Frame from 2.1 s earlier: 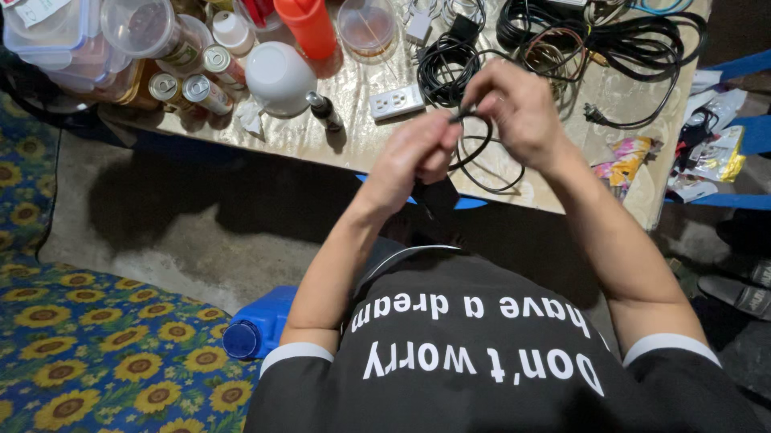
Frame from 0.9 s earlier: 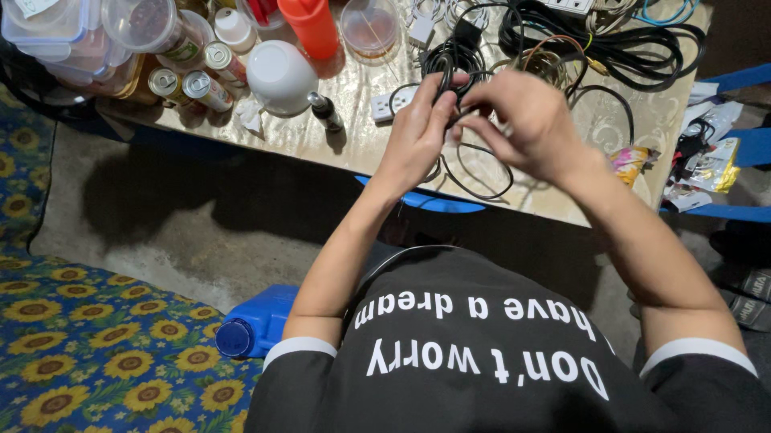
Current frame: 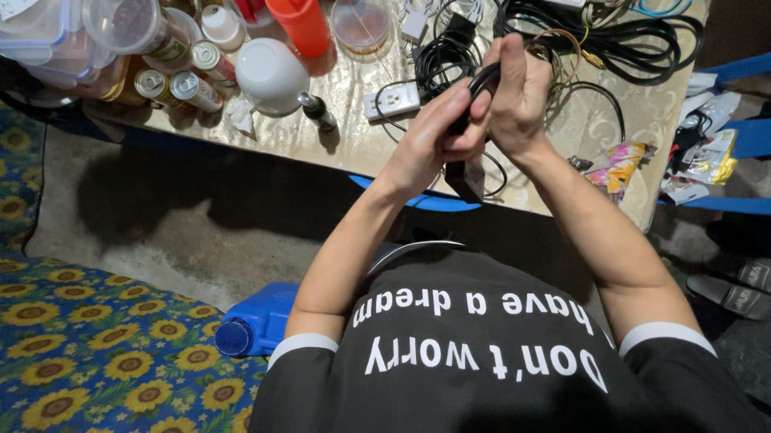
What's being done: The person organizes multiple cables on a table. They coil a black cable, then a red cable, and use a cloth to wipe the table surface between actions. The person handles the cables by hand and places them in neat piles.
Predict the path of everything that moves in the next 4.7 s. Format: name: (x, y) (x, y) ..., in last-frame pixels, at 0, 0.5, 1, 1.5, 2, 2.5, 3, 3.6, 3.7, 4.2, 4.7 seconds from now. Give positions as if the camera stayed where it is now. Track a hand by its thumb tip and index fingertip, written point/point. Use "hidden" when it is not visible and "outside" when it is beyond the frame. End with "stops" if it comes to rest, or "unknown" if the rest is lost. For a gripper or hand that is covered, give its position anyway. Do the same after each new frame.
black cable with power adapter: (472, 120) (469, 114) (403, 93) (392, 92) (422, 112) (481, 131) (482, 134) (436, 93) (421, 87) (391, 84) (454, 104)
left hand: (461, 89)/(476, 118) (446, 71)/(457, 107) (321, 32)/(349, 69) (322, 35)/(349, 60) (398, 49)/(423, 64) (467, 103)/(472, 130) (476, 104)/(478, 133) (382, 53)/(402, 89) (360, 50)/(383, 84) (353, 44)/(377, 68) (457, 90)/(465, 101)
right hand: (516, 45)/(483, 89) (508, 25)/(486, 75) (482, 112)/(481, 106) (556, 73)/(547, 75) (461, 166)/(466, 154) (518, 80)/(495, 80) (520, 57)/(496, 102) (467, 128)/(470, 117) (471, 131)/(476, 120) (470, 152)/(461, 139) (463, 129)/(477, 104)

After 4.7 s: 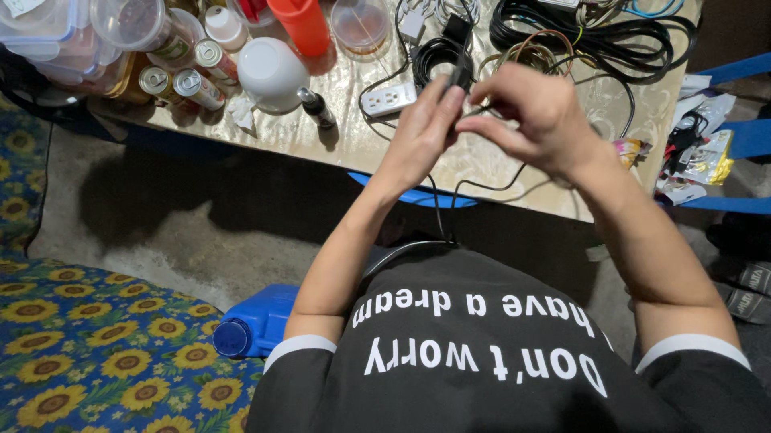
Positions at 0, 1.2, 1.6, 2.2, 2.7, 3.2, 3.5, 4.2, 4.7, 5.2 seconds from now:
black cable with power adapter: (453, 102) (458, 115) (396, 84) (439, 98) (475, 129) (481, 136) (474, 118) (476, 116) (389, 76) (444, 92)
left hand: (457, 89)/(464, 100) (426, 78)/(433, 110) (329, 44)/(356, 73) (451, 81)/(452, 80) (469, 110)/(474, 127) (485, 112)/(488, 136) (456, 89)/(481, 104) (461, 95)/(467, 121) (338, 33)/(366, 76) (463, 89)/(457, 85)
right hand: (462, 127)/(476, 102) (517, 69)/(479, 82) (491, 120)/(492, 110) (450, 153)/(465, 126) (499, 85)/(484, 79) (526, 67)/(503, 97) (530, 70)/(492, 70) (524, 87)/(484, 89) (470, 160)/(470, 149) (453, 162)/(466, 146)

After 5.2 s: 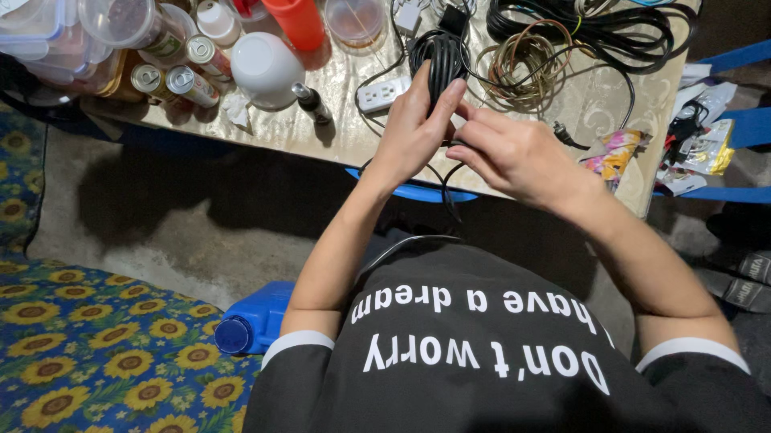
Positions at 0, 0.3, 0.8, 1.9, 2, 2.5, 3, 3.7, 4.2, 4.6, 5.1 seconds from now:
black cable with power adapter: (441, 87) (464, 103) (473, 120) (493, 129) (494, 128) (485, 112) (390, 61) (476, 124) (482, 120) (484, 122) (425, 70)
left hand: (461, 83)/(455, 79) (490, 100)/(482, 85) (483, 135)/(481, 135) (460, 97)/(477, 128) (464, 91)/(463, 136) (440, 79)/(454, 113) (359, 10)/(383, 38) (487, 107)/(476, 120) (474, 91)/(467, 120) (474, 87)/(487, 122) (349, 11)/(381, 44)
right hand: (450, 158)/(463, 142) (468, 153)/(492, 120) (504, 126)/(501, 77) (544, 81)/(502, 88) (554, 64)/(504, 84) (532, 51)/(498, 89) (481, 132)/(474, 125) (495, 68)/(519, 62) (538, 53)/(487, 84) (541, 37)/(501, 95) (470, 111)/(440, 106)

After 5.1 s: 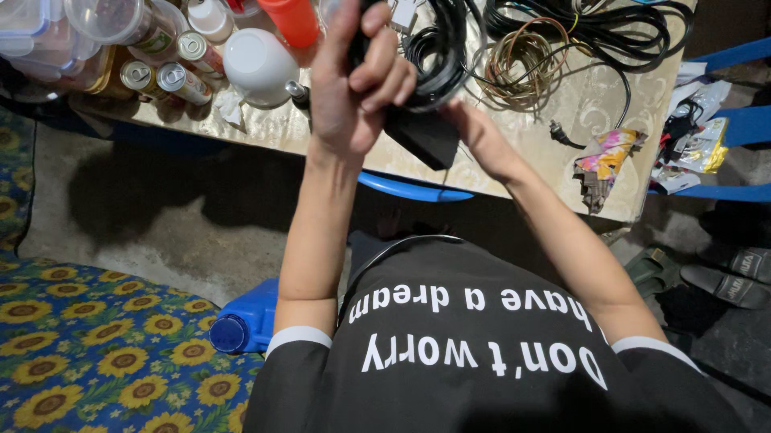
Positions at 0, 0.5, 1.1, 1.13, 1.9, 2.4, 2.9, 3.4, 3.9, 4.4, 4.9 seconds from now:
black cable with power adapter: (419, 66) (382, 53) (464, 123) (465, 123) (455, 114) (438, 87) (381, 54) (387, 61) (440, 102) (464, 124) (467, 135)
left hand: (340, 5)/(373, 40) (384, 31)/(395, 39) (459, 88)/(461, 115) (460, 90)/(461, 117) (438, 86)/(425, 112) (374, 44)/(389, 74) (312, 23)/(336, 38) (403, 56)/(400, 68) (448, 91)/(448, 107) (463, 114)/(462, 125) (465, 120)/(463, 144)
right hand: (465, 108)/(435, 103) (444, 157)/(434, 141) (458, 123)/(466, 72) (462, 123)/(468, 71) (492, 99)/(484, 75) (472, 118)/(467, 101) (444, 160)/(441, 151) (463, 152)/(453, 136) (459, 107)/(482, 71) (498, 89)/(478, 52) (504, 80)/(480, 104)

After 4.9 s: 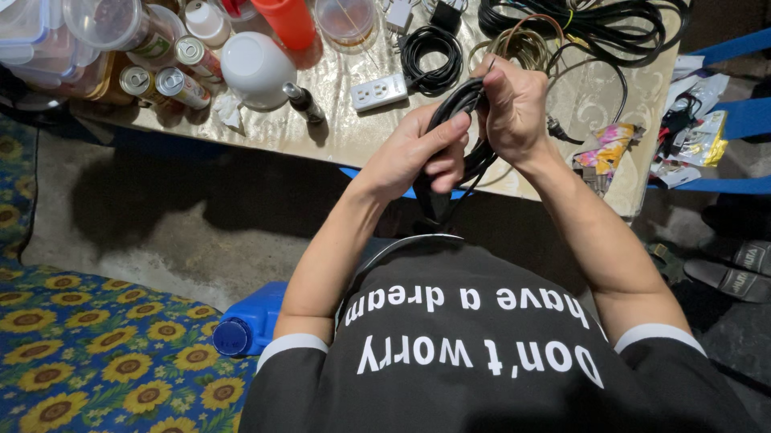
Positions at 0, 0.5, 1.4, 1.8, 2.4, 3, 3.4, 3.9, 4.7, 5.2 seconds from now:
black cable with power adapter: (461, 132) (461, 127) (389, 65) (392, 70) (444, 94) (455, 123) (483, 146) (475, 134) (454, 99) (405, 69)
left hand: (459, 118)/(458, 141) (452, 96)/(459, 122) (327, 27)/(366, 40) (375, 46)/(397, 66) (463, 88)/(455, 76) (452, 109)/(459, 126) (449, 130)/(457, 157) (449, 116)/(462, 147) (412, 75)/(434, 103) (356, 44)/(382, 64)
right hand: (496, 77)/(474, 101) (512, 73)/(466, 77) (440, 157)/(432, 145) (440, 171)/(431, 149) (456, 163)/(456, 138) (531, 126)/(531, 97) (537, 102)/(514, 88) (520, 95)/(509, 84) (504, 116)/(481, 124) (466, 153)/(462, 129)

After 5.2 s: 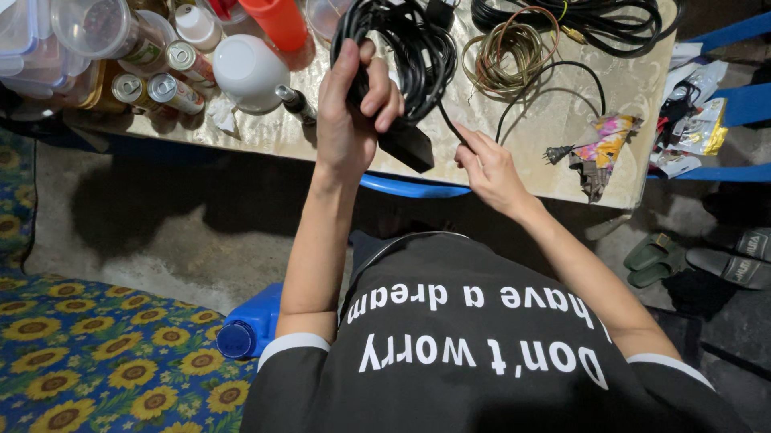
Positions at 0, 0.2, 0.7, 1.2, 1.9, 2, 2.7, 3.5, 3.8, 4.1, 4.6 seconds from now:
black cable with power adapter: (395, 66) (363, 55) (390, 83) (455, 121) (465, 123) (464, 123) (471, 123) (361, 44) (380, 60) (437, 111) (469, 136)
left hand: (343, 43)/(371, 63) (325, 39)/(350, 70) (417, 87)/(400, 77) (459, 146)/(458, 129) (451, 122)/(467, 114) (458, 120)/(469, 128) (463, 122)/(463, 138) (368, 25)/(379, 31) (422, 69)/(398, 55) (449, 109)/(449, 111) (473, 144)/(470, 138)
right hand: (460, 149)/(455, 125) (453, 164)/(449, 146) (452, 156)/(440, 144) (489, 76)/(494, 71) (519, 75)/(474, 78) (519, 71)/(479, 81) (539, 76)/(485, 90) (424, 158)/(419, 144) (428, 164)/(434, 156) (455, 128)/(467, 114) (482, 82)/(464, 86)

